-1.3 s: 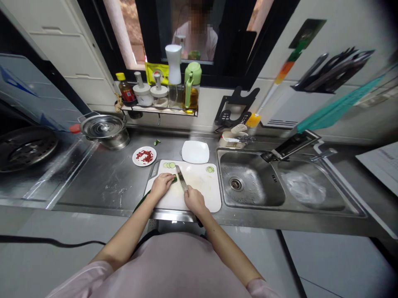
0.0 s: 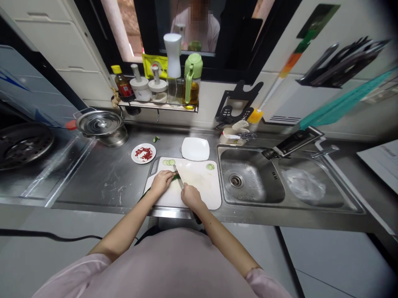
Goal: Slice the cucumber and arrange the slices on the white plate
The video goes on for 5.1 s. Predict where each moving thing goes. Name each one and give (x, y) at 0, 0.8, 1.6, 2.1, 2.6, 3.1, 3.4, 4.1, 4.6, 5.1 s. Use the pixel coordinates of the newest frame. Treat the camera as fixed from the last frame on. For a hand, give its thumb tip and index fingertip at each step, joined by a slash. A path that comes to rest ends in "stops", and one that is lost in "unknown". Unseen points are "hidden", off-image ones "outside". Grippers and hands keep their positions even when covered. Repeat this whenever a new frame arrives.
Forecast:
kitchen knife with black handle: (182, 185) (181, 185) (181, 185) (184, 187) (199, 181) (201, 188) (203, 189) (201, 188) stops
long green cucumber: (149, 191) (150, 190) (146, 191) (141, 195) (140, 198) (157, 185) stops
thin cucumber slice: hidden hidden hidden hidden (181, 174) (182, 174) (184, 175) (176, 163) stops
left hand: (174, 177)/(176, 176) (174, 177)/(177, 176) (174, 176)/(177, 176) (174, 176)/(176, 176) (172, 170)/(173, 168) (180, 174)/(181, 172) (180, 173)/(183, 172) (173, 161)/(174, 160) (174, 161)/(174, 162) (153, 157)/(153, 155)
right hand: (185, 190)/(183, 189) (185, 192)/(183, 190) (185, 190)/(183, 189) (187, 189)/(185, 189) (202, 187)/(201, 183) (205, 193)/(203, 192) (206, 195)/(205, 193) (205, 194)/(204, 193) (204, 194)/(203, 192) (203, 192)/(202, 190)

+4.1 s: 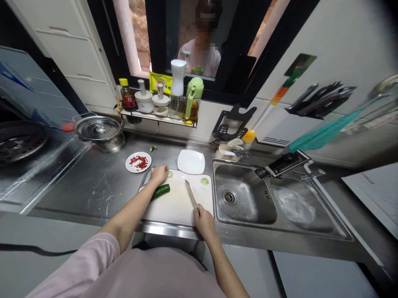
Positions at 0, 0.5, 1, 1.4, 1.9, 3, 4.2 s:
kitchen knife with black handle: (193, 202) (193, 202) (192, 200) (188, 200) (178, 196) (173, 196) (172, 195)
long green cucumber: (155, 195) (155, 195) (155, 195) (135, 211) (140, 208) (139, 205) (139, 203)
left hand: (167, 172)/(168, 171) (168, 172)/(168, 173) (148, 167)/(148, 164) (159, 186)/(161, 184) (166, 189)/(168, 186) stops
right hand: (197, 209)/(196, 208) (196, 209)/(195, 207) (195, 207)/(194, 204) (191, 206)/(189, 205) (181, 202)/(180, 202) (175, 202)/(174, 201) (174, 205)/(173, 202)

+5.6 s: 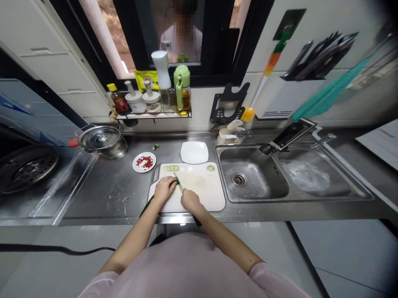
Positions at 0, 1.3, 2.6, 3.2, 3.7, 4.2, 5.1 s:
kitchen knife with black handle: (181, 189) (197, 196) (207, 192) (206, 190) (201, 191) (196, 190) (187, 188)
long green cucumber: (150, 201) (171, 186) (171, 186) (171, 186) (171, 186) (152, 199) (158, 188)
left hand: (175, 182)/(177, 180) (188, 180)/(187, 180) (178, 166)/(178, 166) (176, 164)/(178, 165) (161, 170)/(161, 169) (174, 181)/(176, 179) (173, 183)/(172, 178)
right hand: (185, 197)/(183, 194) (199, 200)/(198, 202) (210, 197)/(208, 200) (208, 196)/(207, 199) (204, 195)/(202, 198) (198, 194)/(197, 196) (189, 194)/(189, 194)

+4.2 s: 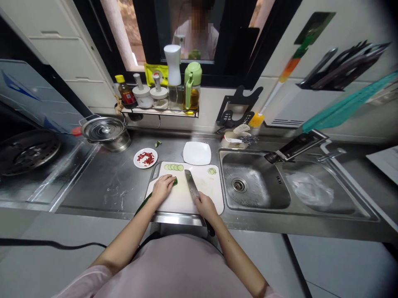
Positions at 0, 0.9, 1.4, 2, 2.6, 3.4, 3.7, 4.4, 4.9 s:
kitchen knife with black handle: (195, 192) (186, 189) (182, 189) (185, 189) (182, 189) (181, 189) (181, 188) stops
long green cucumber: (150, 196) (157, 185) (149, 197) (154, 191) (142, 194) (142, 192) stops
right hand: (197, 196)/(196, 198) (188, 195)/(188, 195) (185, 197)/(185, 196) (186, 196)/(186, 195) (186, 197)/(185, 195) (186, 198)/(184, 195) stops

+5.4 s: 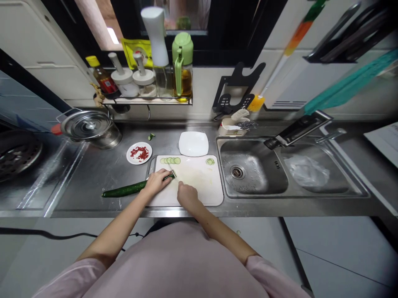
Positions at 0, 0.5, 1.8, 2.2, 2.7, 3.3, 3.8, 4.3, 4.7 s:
kitchen knife with black handle: (178, 180) (177, 180) (179, 180) (189, 183) (195, 183) (198, 185) stops
long green cucumber: (138, 187) (138, 187) (139, 186) (139, 189) (140, 188) (142, 179) stops
thin cucumber slice: hidden hidden hidden (179, 173) (183, 174) (182, 174) (181, 161) stops
left hand: (171, 177)/(172, 174) (171, 177)/(172, 175) (170, 177)/(172, 173) (167, 177)/(169, 171) (172, 172)/(171, 164) (183, 176)/(182, 173) (177, 159)/(180, 159) (179, 158)/(180, 160) (167, 164)/(165, 160)
right hand: (183, 191)/(179, 187) (182, 191)/(179, 188) (184, 190)/(181, 188) (194, 190)/(191, 186) (202, 190)/(200, 179) (203, 191)/(201, 180) (207, 192)/(205, 181) (207, 192)/(206, 181) (205, 192)/(203, 183)

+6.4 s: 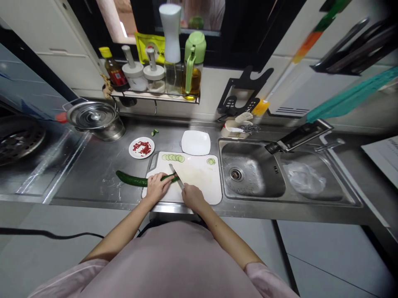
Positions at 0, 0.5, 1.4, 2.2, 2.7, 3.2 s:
kitchen knife with black handle: (181, 184) (180, 184) (179, 185) (178, 183) (188, 182) (197, 182)
left hand: (170, 182)/(173, 177) (170, 182)/(174, 177) (171, 181)/(173, 177) (170, 182)/(173, 177) (170, 179)/(172, 174) (179, 174)/(178, 166)
right hand: (186, 190)/(184, 191) (185, 190)/(184, 190) (185, 192)/(183, 191) (183, 190)/(182, 189) (192, 187)/(190, 183) (205, 187)/(202, 177)

